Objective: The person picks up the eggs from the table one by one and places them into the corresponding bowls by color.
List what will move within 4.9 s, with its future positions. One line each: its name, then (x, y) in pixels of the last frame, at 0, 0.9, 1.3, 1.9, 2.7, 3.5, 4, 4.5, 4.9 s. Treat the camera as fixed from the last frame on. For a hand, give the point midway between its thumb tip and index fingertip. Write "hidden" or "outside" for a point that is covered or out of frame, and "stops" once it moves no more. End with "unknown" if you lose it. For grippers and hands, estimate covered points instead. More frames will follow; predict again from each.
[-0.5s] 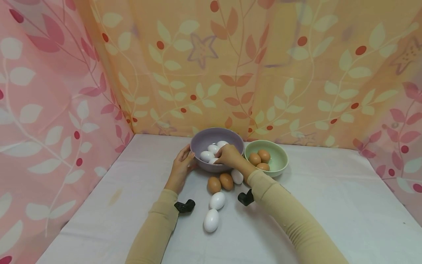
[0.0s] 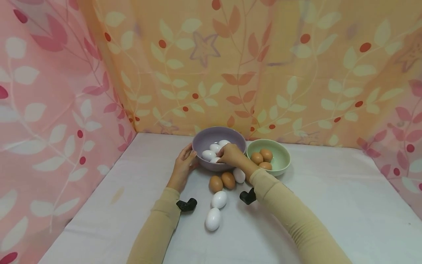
white egg: (219, 199) (219, 199) (219, 199) (219, 199) (219, 200) (219, 200) (220, 201) (220, 179) (217, 163)
right hand: (216, 161) (221, 164) (223, 178) (221, 191) (218, 197) (219, 200) (219, 200) (220, 179) (216, 162)

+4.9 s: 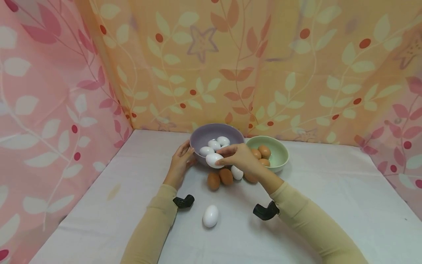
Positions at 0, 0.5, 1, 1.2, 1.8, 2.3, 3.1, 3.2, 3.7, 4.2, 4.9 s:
white egg: (215, 160) (213, 150) (208, 148) (206, 149) (206, 152) stops
right hand: (214, 159) (212, 148) (207, 147) (206, 147) (205, 151) (206, 153) (208, 158) (211, 165) (216, 186) (214, 200) (211, 210)

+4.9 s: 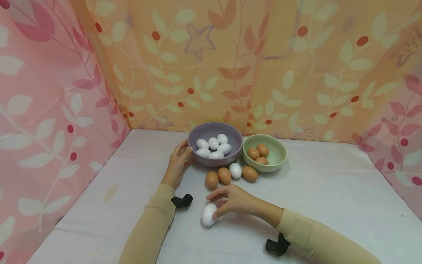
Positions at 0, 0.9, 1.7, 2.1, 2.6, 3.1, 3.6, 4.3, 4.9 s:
white egg: (209, 215) (208, 215) (212, 196) (222, 169) (218, 151) (215, 146) (215, 146) stops
right hand: (209, 210) (208, 215) (211, 195) (221, 167) (217, 149) (213, 144) (212, 144) (212, 145) (212, 148)

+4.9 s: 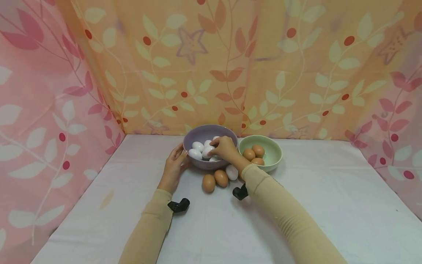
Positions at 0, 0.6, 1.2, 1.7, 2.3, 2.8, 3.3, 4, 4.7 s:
right hand: (208, 150) (209, 146) (227, 155) (241, 165) (244, 173) (244, 177) (244, 179) (245, 178) (242, 177)

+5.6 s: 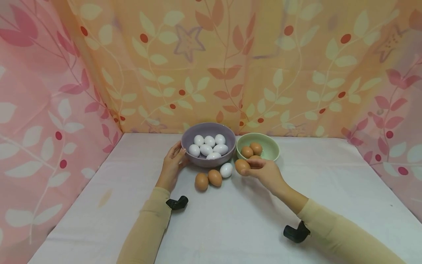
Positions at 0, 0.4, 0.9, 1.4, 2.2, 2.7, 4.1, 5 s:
brown egg: (243, 167) (249, 147) (247, 149) (248, 150) (247, 152) stops
right hand: (244, 165) (250, 145) (248, 147) (248, 149) (246, 153) (246, 153) (231, 170) (228, 173)

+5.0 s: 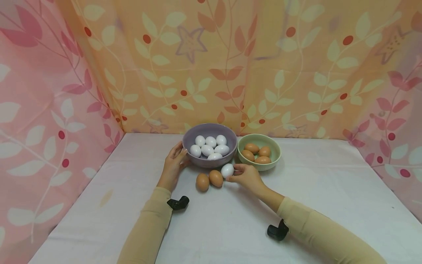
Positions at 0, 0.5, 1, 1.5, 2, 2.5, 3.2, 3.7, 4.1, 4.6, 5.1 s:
white egg: (228, 171) (228, 171) (228, 172) (229, 173) (230, 162) (218, 151) (205, 149) (200, 152) (201, 154) stops
right hand: (229, 173) (228, 172) (226, 171) (227, 172) (228, 161) (217, 150) (202, 148) (198, 152) (199, 154) (200, 156) (209, 149)

